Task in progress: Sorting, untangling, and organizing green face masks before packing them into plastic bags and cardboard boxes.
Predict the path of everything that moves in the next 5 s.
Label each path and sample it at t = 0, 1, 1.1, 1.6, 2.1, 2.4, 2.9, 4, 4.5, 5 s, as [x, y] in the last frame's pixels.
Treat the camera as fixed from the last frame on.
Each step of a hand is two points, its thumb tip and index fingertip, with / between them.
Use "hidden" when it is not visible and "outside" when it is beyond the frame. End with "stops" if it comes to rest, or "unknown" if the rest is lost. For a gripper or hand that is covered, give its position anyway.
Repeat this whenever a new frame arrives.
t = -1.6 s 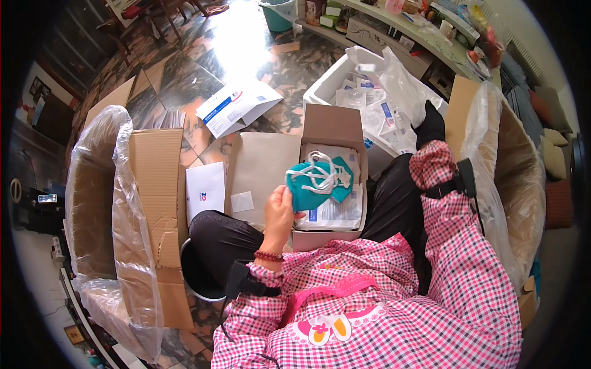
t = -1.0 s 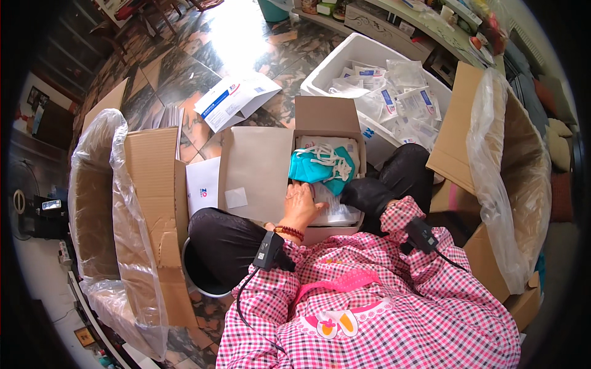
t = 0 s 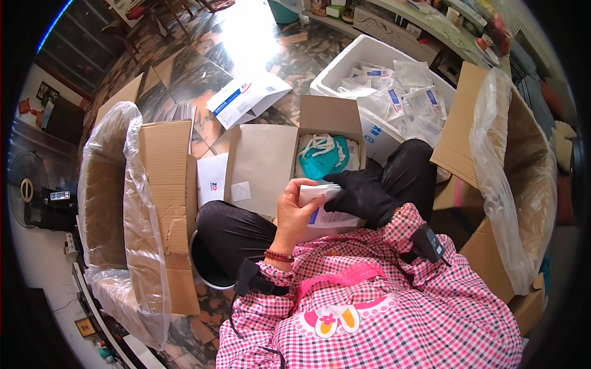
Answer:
single teal face mask: hidden hidden hidden hidden hidden hidden [315, 192] [296, 191] stops
clear printed mask wrapper: [325, 203] [334, 223] [333, 224] [331, 225] [348, 213] [354, 216] [360, 207] [371, 205] [357, 207] [356, 226]
torn strip of wrapper: hidden hidden hidden [314, 198] [297, 184] [291, 201] hidden hidden hidden hidden
left hand: [321, 197]/[313, 184] [328, 187]/[322, 198] [328, 184]/[324, 196] [308, 179]/[303, 186] [335, 202]/[335, 194] [339, 209]/[346, 205] [304, 194]/[304, 184] [353, 208]/[356, 195] [341, 198]/[337, 198] [331, 200]/[321, 186]
right hand: [331, 204]/[332, 185] [333, 202]/[331, 200] [332, 210]/[329, 208] [345, 214]/[338, 207] [342, 184]/[345, 180] [334, 182]/[345, 180] [357, 174]/[363, 175] [370, 164]/[383, 174] [350, 171]/[363, 175] [351, 212]/[356, 198]

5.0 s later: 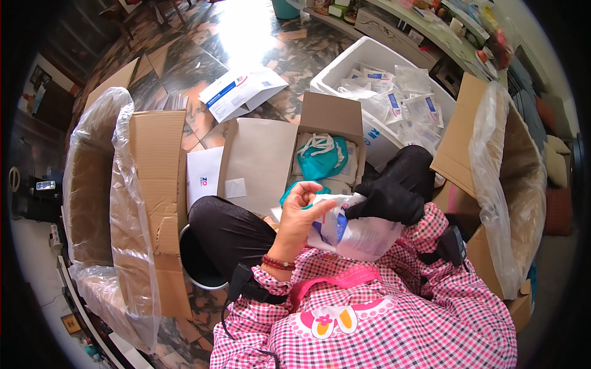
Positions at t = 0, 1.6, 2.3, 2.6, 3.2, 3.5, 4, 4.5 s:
stack of teal face masks: [322, 156] [315, 157] [325, 153] [328, 153] [320, 166] [330, 176] [336, 145] [332, 197]
single teal face mask: [301, 194] [322, 214] [328, 215] [324, 213] [344, 231] [339, 231] [337, 232] [321, 223]
clear printed mask wrapper: [353, 229] [386, 89] stops
left hand: [331, 203]/[321, 188] [313, 207]/[310, 190] [322, 221]/[320, 208] [318, 216]/[314, 207] [334, 239]/[334, 227] [326, 239]/[325, 226] [324, 233]/[324, 219] [320, 211]/[310, 195]
right hand: [350, 215]/[355, 202] [319, 160]/[333, 147] [343, 167]/[335, 157] [334, 197]/[327, 193] [327, 152]/[329, 148] [335, 161]/[338, 154] [346, 138]/[351, 134] [345, 174]/[339, 146]

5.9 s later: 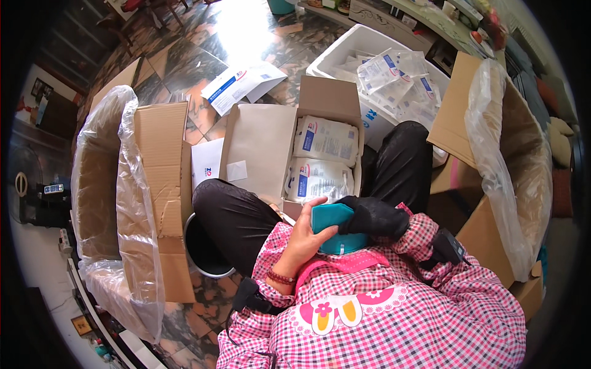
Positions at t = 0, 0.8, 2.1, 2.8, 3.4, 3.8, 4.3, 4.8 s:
stack of teal face masks: [334, 225] [341, 189] [343, 190] [335, 198] [355, 182] [369, 161] [361, 159] [342, 163]
left hand: [337, 227]/[324, 199] [344, 226]/[327, 154] [315, 198]/[318, 194] [313, 162]/[308, 162] [326, 185]/[326, 165] [298, 207]/[294, 209] [310, 218]/[292, 184] [331, 185]/[311, 143]
right hand: [342, 228]/[340, 198] [356, 184]/[338, 185] [353, 179]/[347, 170] [345, 194]/[342, 182] [364, 166]/[357, 164] [375, 144]/[368, 145] [372, 134]/[356, 136] [354, 150]/[350, 139]

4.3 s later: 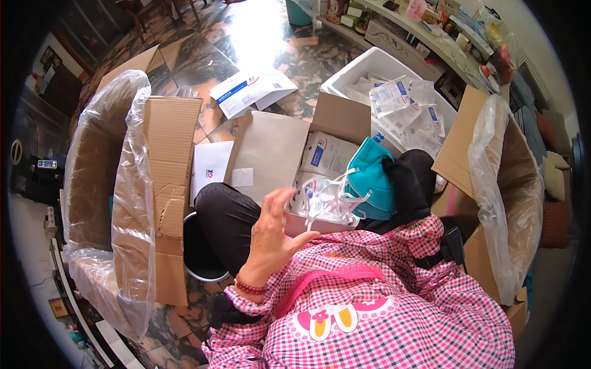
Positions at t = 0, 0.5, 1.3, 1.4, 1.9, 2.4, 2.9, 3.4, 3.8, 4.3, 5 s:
stack of teal face masks: [371, 181] [353, 183] [346, 183] [346, 175] [334, 184] [339, 182] [355, 172] [353, 175] [386, 158] [396, 156] [395, 169]
left hand: [316, 234]/[302, 199] [337, 203]/[325, 161] [359, 215]/[330, 163] [356, 207]/[319, 162] [317, 168]/[326, 166] [329, 171]/[334, 170] [339, 188]/[337, 148] [340, 184]/[342, 168] [307, 181]/[305, 177] [319, 180]/[315, 161] [374, 172]/[374, 179]
right hand: [383, 158]/[367, 158] [365, 172]/[360, 160] [350, 179]/[350, 162] [349, 180]/[353, 160] [335, 198]/[341, 172] [338, 187]/[341, 172] [353, 172]/[349, 159] [353, 180]/[349, 164] [385, 159]/[379, 148] [399, 147]/[388, 145] [397, 145]/[378, 151]

